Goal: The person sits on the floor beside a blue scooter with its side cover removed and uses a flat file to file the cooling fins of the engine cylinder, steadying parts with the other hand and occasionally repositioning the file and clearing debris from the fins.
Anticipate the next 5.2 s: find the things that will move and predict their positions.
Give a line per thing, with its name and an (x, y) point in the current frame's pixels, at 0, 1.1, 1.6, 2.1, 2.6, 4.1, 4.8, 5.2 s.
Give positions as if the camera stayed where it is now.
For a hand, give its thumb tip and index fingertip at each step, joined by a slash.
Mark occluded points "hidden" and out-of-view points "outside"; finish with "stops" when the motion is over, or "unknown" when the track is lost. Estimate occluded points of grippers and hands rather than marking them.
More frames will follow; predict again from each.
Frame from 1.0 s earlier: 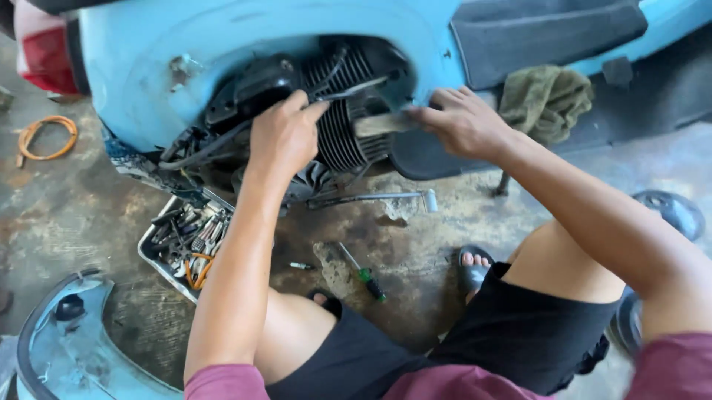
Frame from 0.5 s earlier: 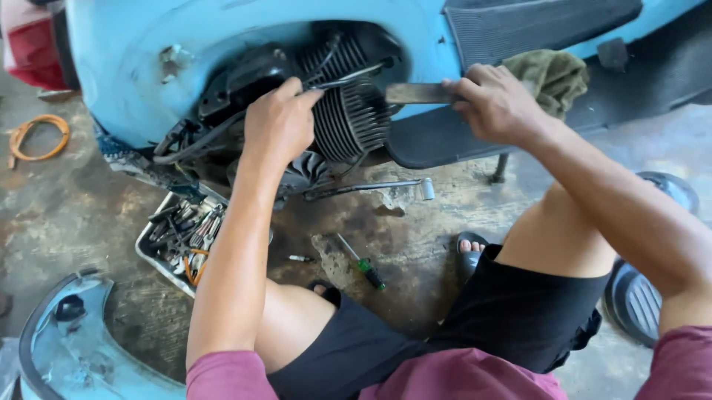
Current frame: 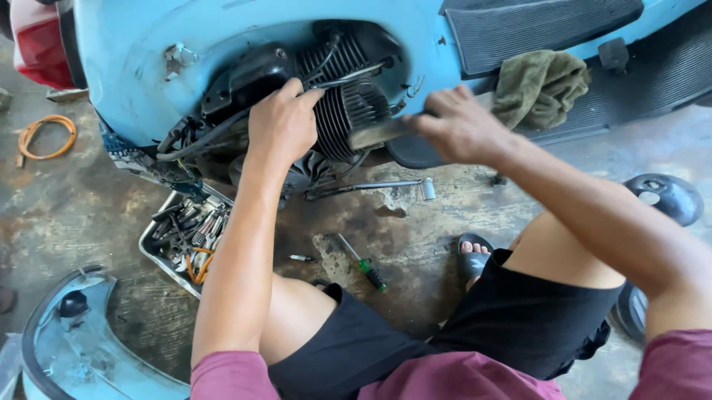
flat metal file with dark grip: (421, 121) (425, 113) (402, 125) (434, 109) (441, 125) (413, 126) (424, 132) (440, 123)
right hand: (417, 128)/(409, 120) (430, 118)/(410, 116) (410, 122)/(393, 122) (433, 115)/(420, 113) (429, 137)/(430, 124) (406, 133)/(407, 126) (413, 137)/(409, 131) (422, 135)/(419, 124)

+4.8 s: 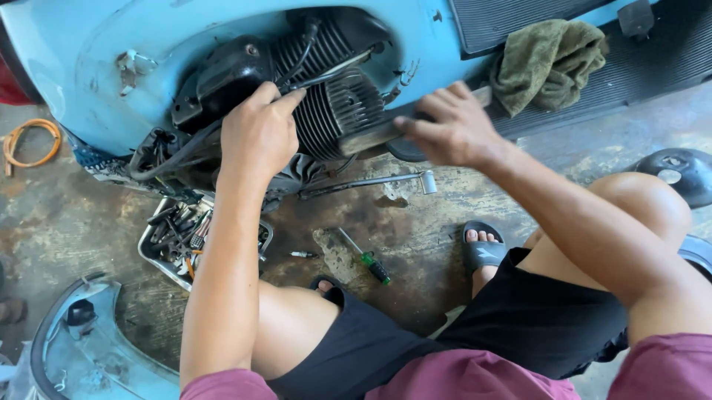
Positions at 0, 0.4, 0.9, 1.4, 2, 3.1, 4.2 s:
flat metal file with dark grip: (415, 121) (432, 111) (412, 109) (432, 95) (483, 67) (505, 52) (437, 143)
left hand: (285, 112)/(303, 92) (285, 114)/(301, 94) (288, 114)/(302, 91) (284, 114)/(299, 91) (284, 115)/(297, 89) (291, 117)/(301, 89) (300, 119)/(303, 93)
right hand: (402, 128)/(398, 121) (412, 125)/(409, 113) (405, 122)/(397, 106) (429, 102)/(417, 91) (474, 83)/(471, 60) (507, 65)/(524, 29) (426, 165)/(436, 138)

